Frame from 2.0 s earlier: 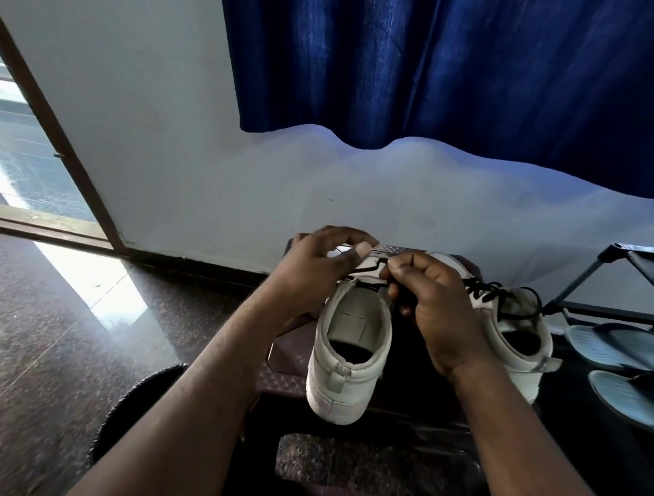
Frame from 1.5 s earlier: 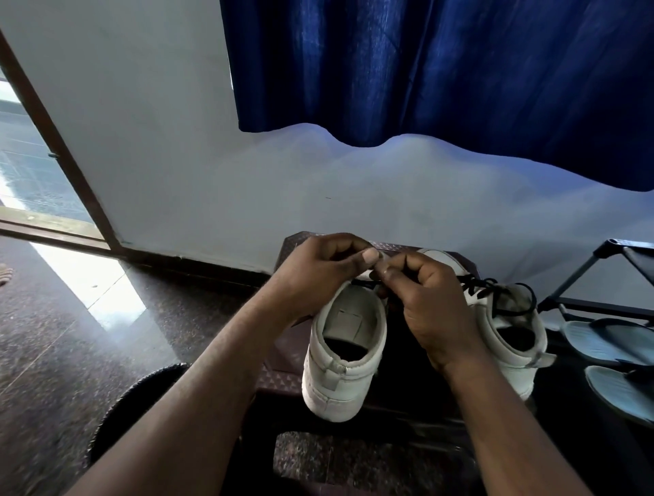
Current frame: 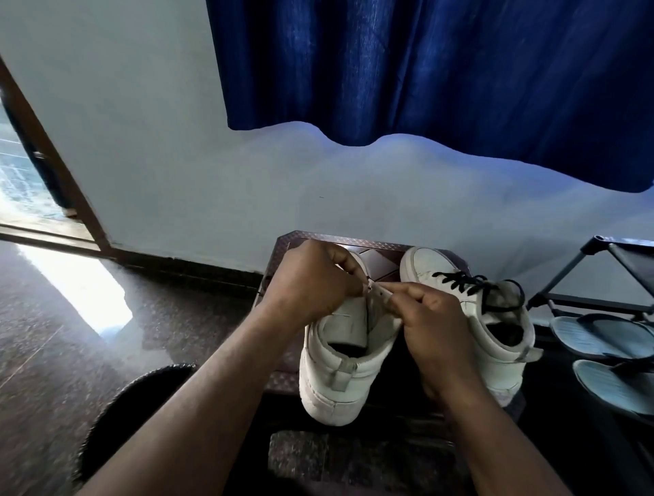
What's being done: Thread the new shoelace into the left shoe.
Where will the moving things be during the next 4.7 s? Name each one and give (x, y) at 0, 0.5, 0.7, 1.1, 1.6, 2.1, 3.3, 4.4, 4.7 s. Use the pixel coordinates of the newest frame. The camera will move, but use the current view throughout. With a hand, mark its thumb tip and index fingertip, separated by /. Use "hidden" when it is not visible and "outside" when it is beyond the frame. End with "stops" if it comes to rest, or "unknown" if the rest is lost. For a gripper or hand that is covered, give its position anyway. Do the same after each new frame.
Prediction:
black shoelace: (366, 280) (362, 279) (353, 274) (354, 278) (354, 277) (354, 278) (359, 282) (352, 281) (353, 279)
left hand: (362, 288)/(365, 283) (361, 286)/(354, 273) (356, 287)/(347, 274) (355, 289)/(339, 276) (357, 290)/(348, 272) (351, 285)/(338, 276) (343, 283)/(350, 280) (350, 283)/(343, 271) (349, 283)/(348, 271)
right hand: (386, 296)/(369, 284) (386, 303)/(368, 289) (382, 300)/(364, 286) (376, 291)/(362, 279) (378, 291)/(362, 282) (372, 287)/(357, 287) (366, 287)/(361, 286) (389, 299)/(387, 292) (360, 282)/(361, 288)

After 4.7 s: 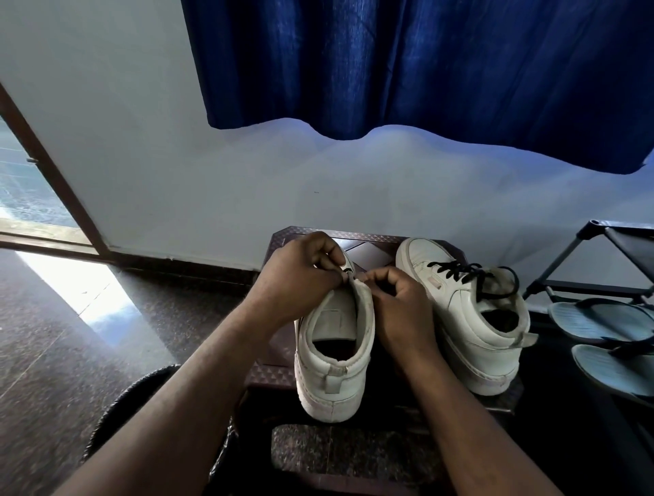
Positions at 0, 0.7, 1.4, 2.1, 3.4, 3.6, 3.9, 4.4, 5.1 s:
white sneaker (left shoe): (333, 339) (335, 336) (335, 335) (336, 334) (336, 334) (327, 332) (303, 331) stops
black shoelace: (347, 272) (348, 274) (337, 274) (327, 258) (329, 254) (317, 253) (309, 253) (319, 255) (318, 261)
left hand: (344, 276)/(342, 264) (341, 272)/(342, 256) (330, 261)/(328, 249) (296, 222)/(298, 212) (303, 216)/(300, 204) (287, 211)/(285, 209) (281, 202)/(284, 204) (292, 222)/(302, 201) (306, 222)/(303, 226)
right hand: (354, 275)/(356, 280) (354, 279)/(355, 286) (358, 292)/(362, 300) (366, 311)/(367, 309) (363, 306)/(360, 277) (351, 298)/(351, 285) (339, 302)/(342, 296) (352, 299)/(346, 286) (357, 306)/(352, 291)

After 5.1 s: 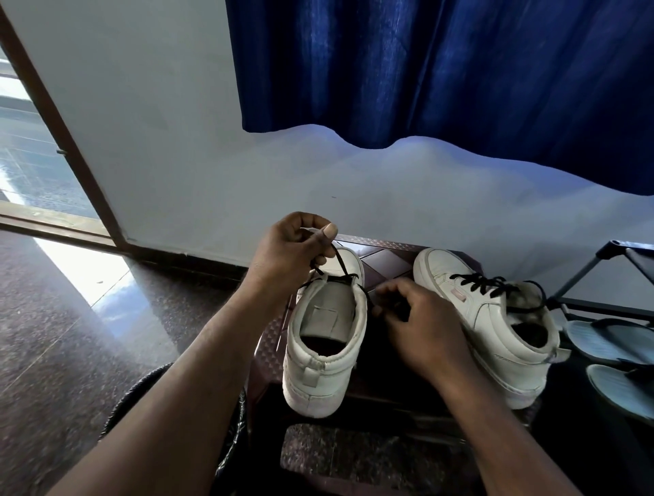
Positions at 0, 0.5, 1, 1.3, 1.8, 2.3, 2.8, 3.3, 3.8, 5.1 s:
black shoelace: (342, 266) (340, 268) (343, 273) (343, 275) (344, 275) (341, 276) (337, 278) (335, 280) (335, 280) (375, 258)
left hand: (333, 227)/(330, 231) (310, 257)/(329, 235) (313, 261)/(322, 243) (323, 264)/(330, 241) (324, 270)/(335, 251) (327, 257)/(322, 263) (323, 275)/(316, 288) (297, 266)/(302, 272) (309, 272)/(305, 278) (372, 241)/(378, 246)
right hand: (377, 312)/(373, 297) (371, 301)/(374, 304) (389, 311)/(387, 313) (370, 303)/(369, 289) (376, 304)/(382, 314) (357, 277)/(361, 297) (355, 279)/(358, 295) (357, 285)/(363, 299) (358, 287)/(362, 303) (415, 236)/(405, 226)

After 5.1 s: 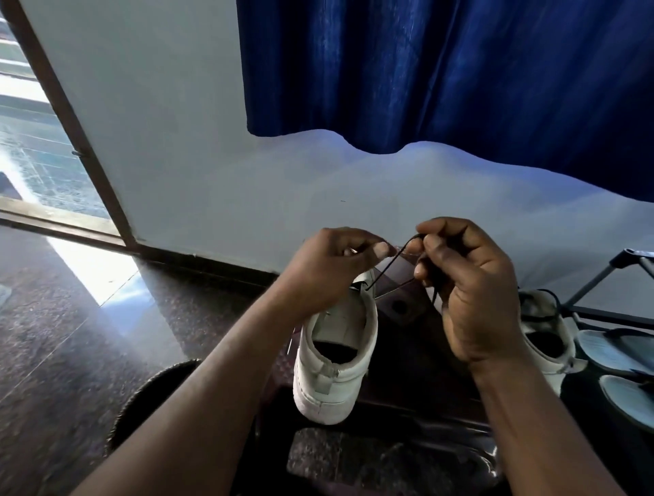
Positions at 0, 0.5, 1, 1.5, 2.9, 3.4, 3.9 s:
black shoelace: (389, 264) (401, 253) (392, 249) (402, 249) (341, 264) (339, 272) (340, 270)
left hand: (386, 246)/(392, 252) (376, 244)/(379, 235) (377, 260)/(376, 248) (402, 250)/(405, 235) (331, 284)/(310, 296) (316, 287)/(315, 293) (322, 285)/(321, 290)
right hand: (430, 242)/(421, 233) (446, 241)/(439, 231) (436, 248)/(433, 241) (432, 253)/(428, 246) (334, 278)/(336, 278) (331, 290)/(343, 282) (327, 290)/(346, 284)

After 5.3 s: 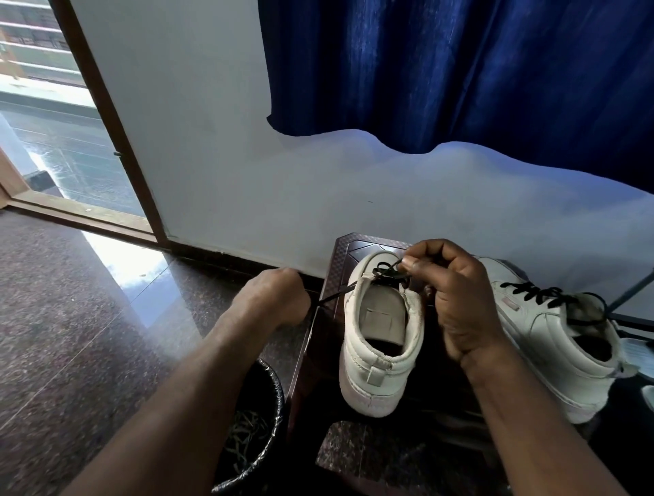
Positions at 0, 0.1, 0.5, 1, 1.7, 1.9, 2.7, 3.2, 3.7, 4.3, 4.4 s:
black shoelace: (382, 274) (384, 273) (388, 274) (389, 274) (398, 271) (399, 271) (394, 276) (386, 282) stops
left hand: (299, 290)/(292, 298) (322, 280)/(328, 284) (355, 282)/(361, 279) (339, 290)/(348, 295) (335, 288)/(347, 294) (322, 288)/(331, 295) (353, 283)/(356, 284) (330, 298)/(335, 302) (347, 286)/(359, 287) (345, 287)/(358, 291) (330, 290)/(343, 295)
right hand: (405, 266)/(409, 255) (409, 265)/(413, 254) (411, 262)/(414, 249) (408, 259)/(413, 248) (443, 243)/(448, 231) (445, 243)/(451, 233) (422, 252)/(434, 244) (407, 264)/(417, 255) (413, 289)/(405, 276) (405, 288)/(410, 286) (406, 289)/(412, 288)

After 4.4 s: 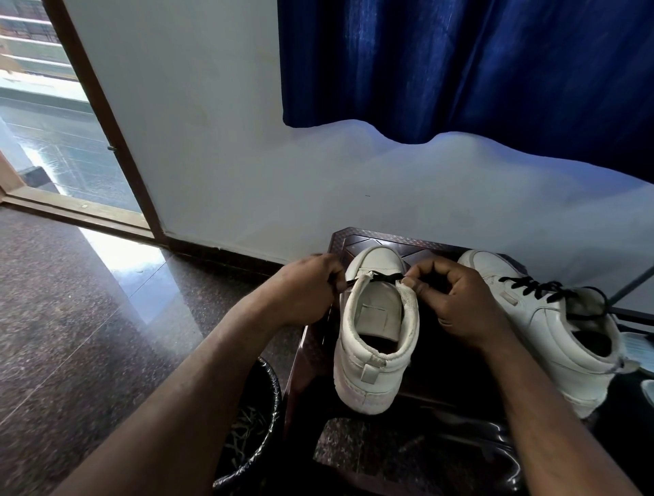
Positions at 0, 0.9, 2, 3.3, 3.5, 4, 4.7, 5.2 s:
left hand: (325, 285)/(339, 291) (337, 282)/(351, 284) (347, 279)/(361, 283) (376, 266)/(350, 292) (364, 279)/(357, 288) (363, 278)/(341, 287) (368, 281)/(355, 288) (371, 280)/(355, 294)
right hand: (402, 283)/(409, 283) (401, 282)/(404, 282) (378, 282)/(377, 277) (380, 280)/(378, 275) (380, 281)/(380, 278) (388, 282)/(390, 279) (407, 279)/(403, 275) (411, 280)/(403, 278)

